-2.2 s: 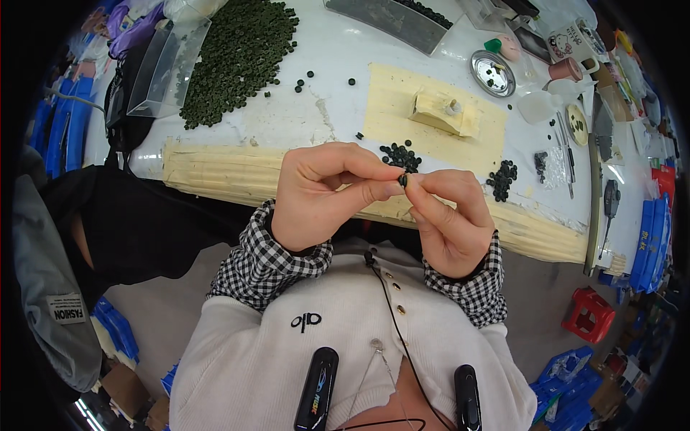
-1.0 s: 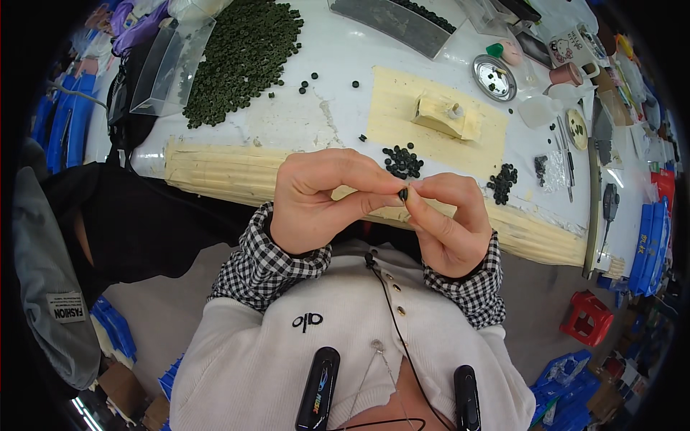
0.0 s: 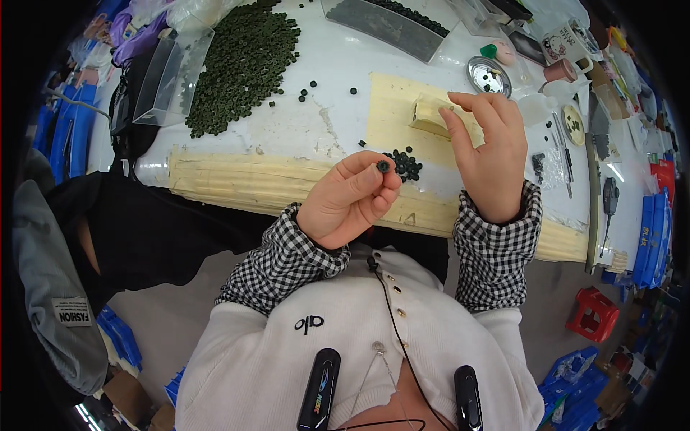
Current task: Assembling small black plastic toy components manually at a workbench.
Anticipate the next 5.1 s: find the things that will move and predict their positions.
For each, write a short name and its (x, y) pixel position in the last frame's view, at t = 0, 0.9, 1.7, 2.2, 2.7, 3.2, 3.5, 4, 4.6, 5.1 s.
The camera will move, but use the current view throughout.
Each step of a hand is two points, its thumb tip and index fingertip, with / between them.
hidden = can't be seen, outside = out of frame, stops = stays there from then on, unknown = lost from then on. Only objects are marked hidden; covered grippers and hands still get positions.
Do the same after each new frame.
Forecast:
small black plastic wheel piece: (383, 167) (392, 185) (393, 185) (386, 159) (386, 161) (395, 169) (396, 175) (408, 183) (409, 188) (405, 189)
thin metal applicator pin: (452, 109) (427, 174) (418, 176) (464, 110) stops
left hand: (365, 168)/(384, 158) (376, 185)/(391, 178) (376, 184)/(392, 174) (375, 170)/(380, 151) (372, 171)/(375, 153) (379, 179)/(385, 161) (382, 185)/(387, 166) (385, 188)/(395, 171) (386, 193)/(392, 174) (388, 199)/(391, 183)
right hand: (452, 113)/(459, 101) (448, 168)/(444, 158) (433, 166)/(437, 160) (479, 104)/(486, 107) (433, 175)/(431, 146) (409, 200)/(400, 167) (407, 206)/(398, 174) (411, 197)/(413, 175) (411, 190)/(404, 177) (413, 191)/(401, 179)

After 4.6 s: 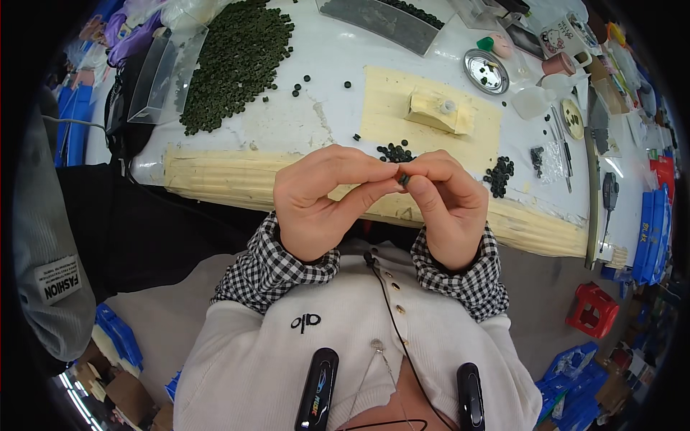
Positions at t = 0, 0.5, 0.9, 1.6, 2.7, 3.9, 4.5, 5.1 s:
left hand: (381, 187)/(386, 167) (383, 193)/(386, 177) (387, 196)/(387, 184) (387, 193)/(381, 177) (346, 205)/(349, 189) outside/(247, 430) (385, 194)/(380, 186) (378, 170)/(381, 158)
right hand: (407, 183)/(399, 170) (408, 185)/(396, 173) (406, 185)/(394, 176) (408, 180)/(392, 174) (495, 173)/(500, 171) (498, 163)/(499, 153) (463, 179)/(464, 170) (434, 184)/(438, 174)

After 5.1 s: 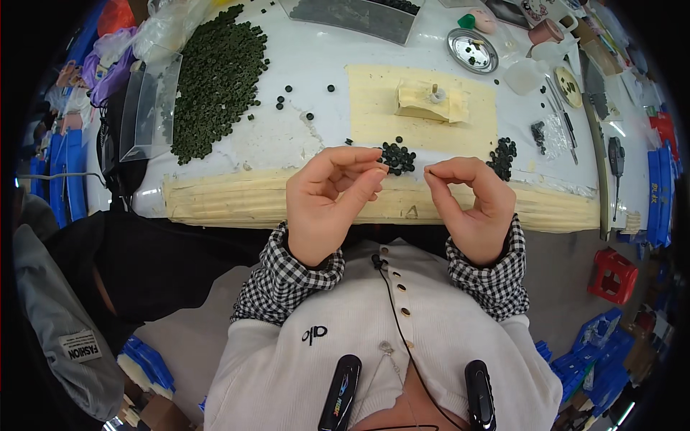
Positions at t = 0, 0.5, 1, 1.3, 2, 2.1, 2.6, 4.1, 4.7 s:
small black plastic cap: (427, 170) (412, 168) (412, 168) (409, 168) (401, 173) (401, 172) (393, 164) hidden (398, 183)
small dark plastic wheel piece: (381, 161) (381, 167) (387, 173) (391, 175) (396, 179) (397, 179) (391, 166) hidden (396, 185)
left hand: (374, 174)/(376, 161) (361, 167)/(382, 151) (375, 181)/(384, 159) (383, 185)/(387, 162) (386, 194)/(388, 172) (386, 194)/(389, 173) (378, 181)/(383, 163) (379, 187)/(390, 171) (385, 192)/(388, 173)
right hand: (435, 180)/(438, 169) (417, 180)/(414, 163) (415, 178)/(411, 163) (417, 175)/(406, 161) (410, 183)/(403, 165) (409, 182)/(404, 164) (418, 179)/(398, 164) (425, 187)/(401, 176) (410, 198)/(402, 183)

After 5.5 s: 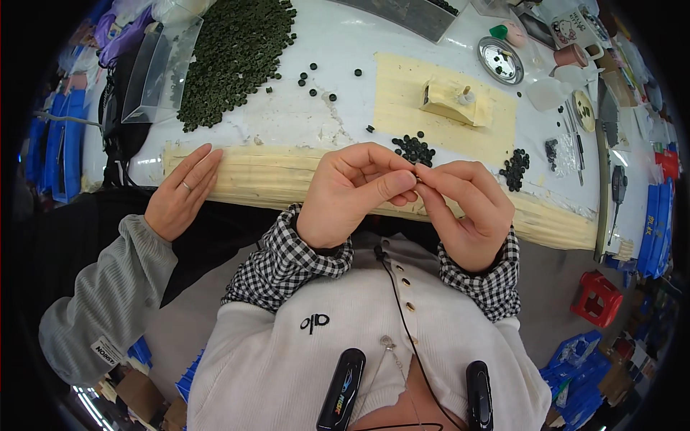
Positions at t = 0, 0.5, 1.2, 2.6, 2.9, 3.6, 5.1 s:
small black plastic cap: (417, 178) (436, 176) (438, 180) (438, 182) (437, 182) hidden hidden
small dark plastic wheel piece: (416, 179) (436, 176) (438, 180) (438, 182) (437, 182) hidden hidden
small black plastic wheel piece: (313, 93) (313, 93) (372, 136) (389, 154) (389, 154) (388, 157) (386, 148)
left hand: (403, 176)/(410, 169) (320, 104)/(312, 87) (362, 144)/(363, 119) (377, 161)/(382, 138) (378, 162)/(382, 140) (376, 166)/(384, 141) (385, 162)/(372, 114)
right hand: (426, 187)/(425, 165) (440, 182)/(447, 167) (439, 186)/(449, 172) stops

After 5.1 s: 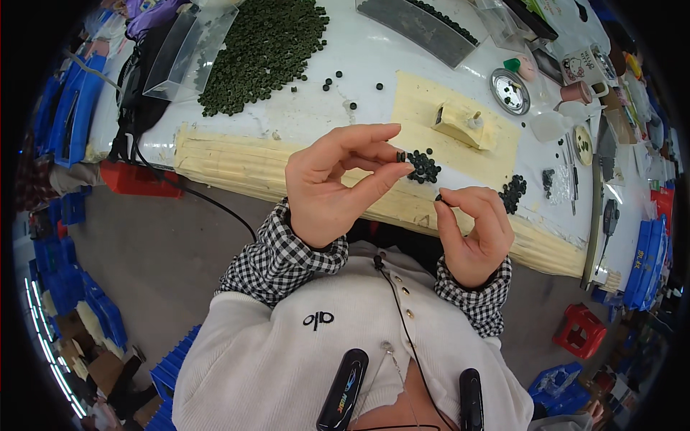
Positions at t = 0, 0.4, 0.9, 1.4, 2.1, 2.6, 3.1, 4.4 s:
small black plastic cap: hidden (439, 198) (438, 198) (438, 198) (438, 199) (437, 200) hidden (542, 213)
small dark plastic wheel piece: hidden (439, 198) (438, 198) (438, 198) (438, 199) (437, 200) hidden (542, 213)
left hand: (397, 171)/(392, 125) (398, 170)/(384, 116) (395, 170)/(394, 144) (394, 171)/(393, 147) (397, 178)/(393, 155) (393, 180)/(390, 158) (393, 181)/(393, 161) (501, 172)/(506, 164)

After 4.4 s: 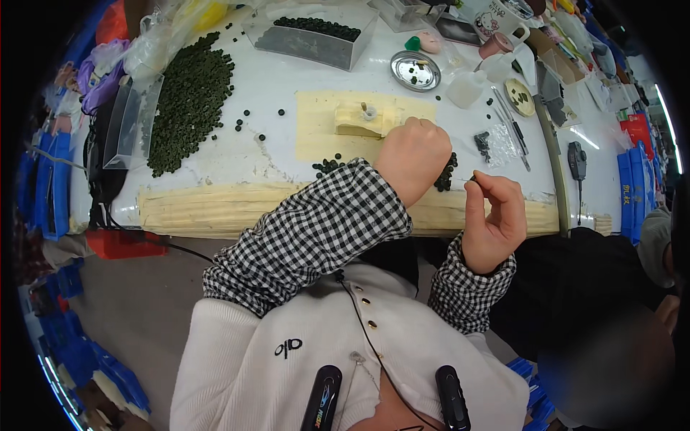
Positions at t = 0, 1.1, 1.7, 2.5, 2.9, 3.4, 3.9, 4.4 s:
small black plastic cap: (473, 178) (360, 180) (362, 170) (356, 170) (347, 179) (343, 179) (345, 187) (343, 175)
small dark plastic wheel piece: (473, 178) (333, 176) (337, 175) (340, 179) (343, 181) (340, 180) (343, 188) (341, 177)
left hand: (425, 153)/(428, 143) (316, 174)/(337, 165) (327, 180)/(337, 164) (331, 189)/(332, 169) (334, 192)/(335, 173) (329, 192)/(333, 171) (331, 197)/(333, 181) (327, 188)/(330, 173)
right hand: (467, 183)/(479, 175) (365, 182)/(358, 170) (368, 170)/(360, 165) (363, 176)/(355, 167) (352, 187)/(352, 172) (353, 195)/(346, 177) stops

